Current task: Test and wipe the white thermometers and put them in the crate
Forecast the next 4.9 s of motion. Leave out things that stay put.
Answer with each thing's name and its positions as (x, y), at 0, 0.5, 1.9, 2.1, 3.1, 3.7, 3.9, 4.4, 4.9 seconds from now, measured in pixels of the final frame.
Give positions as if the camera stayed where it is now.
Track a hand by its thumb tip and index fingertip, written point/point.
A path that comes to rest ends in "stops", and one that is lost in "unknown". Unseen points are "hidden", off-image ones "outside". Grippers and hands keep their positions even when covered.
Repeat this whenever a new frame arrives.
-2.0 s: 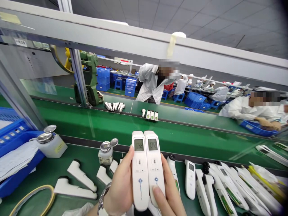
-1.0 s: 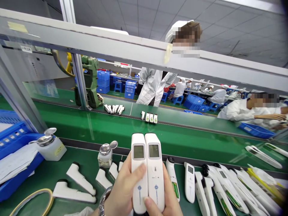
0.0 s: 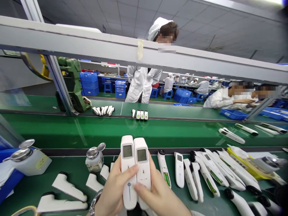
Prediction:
white infrared thermometer: (129, 172) (132, 166) (125, 170) (127, 168) (135, 172) (136, 175) (136, 176) (134, 172) (133, 172)
white infrared thermometer: (143, 171) (144, 165) (184, 197) (156, 174) (158, 163) (156, 165) (157, 165) (151, 164) (149, 164)
left hand: (140, 162)/(137, 152) (131, 156)/(131, 142) (128, 152)/(136, 146) (128, 152)/(133, 151) (134, 156)/(136, 146) (128, 150)/(139, 144) (130, 151)/(137, 144) (130, 152)/(134, 145) (129, 151)/(134, 145)
right hand: (141, 178)/(144, 147) (147, 168)/(147, 148) (157, 206)/(146, 181) (147, 179)/(150, 154) (158, 162)/(161, 143) (160, 157)/(156, 144) (160, 156)/(156, 144) (149, 165)/(155, 142) (147, 166)/(154, 142)

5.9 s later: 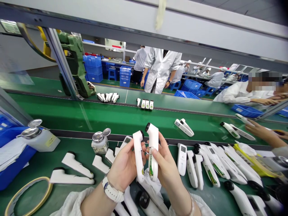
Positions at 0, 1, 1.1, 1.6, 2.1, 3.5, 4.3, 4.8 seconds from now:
white infrared thermometer: (139, 156) (131, 157) (134, 156) (142, 154) (142, 154) hidden hidden hidden
white infrared thermometer: (153, 151) (158, 156) (159, 155) (160, 151) (154, 150) hidden hidden hidden
white infrared thermometer: (182, 128) (182, 128) (182, 128) (182, 128) (182, 128) hidden hidden (165, 156)
white infrared thermometer: (187, 127) (187, 127) (187, 127) (187, 127) (187, 127) hidden hidden (171, 171)
left hand: (137, 139)/(144, 140) (126, 136)/(140, 139) (130, 137)/(138, 133) (128, 135)/(133, 126) (129, 135)/(133, 126) unknown
right hand: (153, 147)/(158, 132) (161, 148)/(149, 141) (161, 146)/(148, 143) (155, 151)/(159, 133) (159, 148)/(156, 135) unknown

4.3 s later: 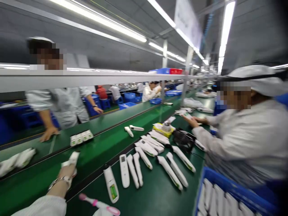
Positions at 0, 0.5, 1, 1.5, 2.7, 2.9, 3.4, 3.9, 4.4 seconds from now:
white infrared thermometer: hidden (56, 209) outside outside outside outside outside hidden hidden
white infrared thermometer: hidden outside (65, 211) (68, 210) (72, 212) (77, 210) outside hidden hidden

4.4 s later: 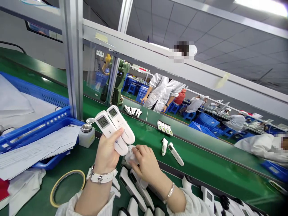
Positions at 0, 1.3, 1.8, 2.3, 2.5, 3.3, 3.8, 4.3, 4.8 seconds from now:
white infrared thermometer: (111, 133) (120, 134) (125, 136) (130, 138) (123, 134) (133, 142) (137, 143) (139, 144) (141, 146)
white infrared thermometer: (122, 125) (131, 128) (136, 130) (141, 133) (133, 128) (142, 135) (147, 137) (149, 139) (151, 140)
white wiping cloth: (131, 156) hidden outside (189, 214) (149, 158) (138, 181) (144, 176) (149, 187) (149, 193)
white infrared thermometer: (164, 146) (150, 146) outside hidden hidden hidden hidden hidden hidden
white infrared thermometer: (176, 154) (160, 146) outside hidden hidden hidden hidden hidden hidden
left hand: (124, 126)/(120, 119) (133, 129)/(125, 120) unknown
right hand: (132, 157)/(131, 148) (162, 154)/(162, 152) outside unknown

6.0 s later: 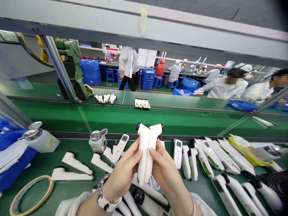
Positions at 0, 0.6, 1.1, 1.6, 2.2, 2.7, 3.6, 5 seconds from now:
white infrared thermometer: (143, 154) (142, 154) (137, 154) (140, 151) (136, 153) (135, 157) (134, 162) (31, 119)
white infrared thermometer: (152, 152) (150, 152) (160, 152) (154, 153) (156, 149) (152, 154) (155, 156) (112, 99)
left hand: (142, 148)/(144, 136) (143, 147)/(144, 136) (143, 147)/(140, 135) (137, 143)/(139, 135) (139, 145)/(139, 136) (124, 137)/(138, 133) (131, 141)/(143, 142) (29, 113)/(22, 110)
right hand: (150, 147)/(148, 137) (147, 147)/(145, 138) (157, 143)/(155, 138) (155, 142)/(155, 131) (159, 139)/(157, 130) (152, 144)/(152, 130) (155, 146)/(153, 136) (109, 101)/(110, 100)

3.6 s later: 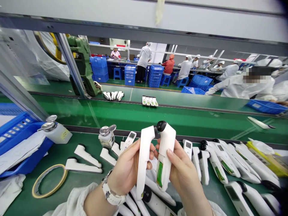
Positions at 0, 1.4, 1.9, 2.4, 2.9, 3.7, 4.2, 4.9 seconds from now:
white infrared thermometer: (144, 161) (49, 113) (44, 110) (128, 139) (133, 146) (135, 148) (136, 150) (131, 143)
white infrared thermometer: (165, 156) (120, 96) (123, 97) stops
white infrared thermometer: (128, 144) hidden (126, 143) (144, 138) (145, 148) (145, 147) (156, 143) (144, 143)
left hand: (142, 139)/(153, 141) (47, 107)/(41, 104) (50, 108)/(52, 97) (132, 132)/(128, 121) (136, 141)/(133, 127) (131, 137)/(134, 128) (139, 141)/(136, 126) (137, 135)/(134, 127)
right hand: (167, 146)/(164, 135) (117, 98)/(118, 97) (120, 150)/(122, 140) (143, 142)/(147, 126) (145, 155)/(152, 132) (144, 157)/(147, 132) (147, 149)/(155, 130) (140, 146)/(146, 131)

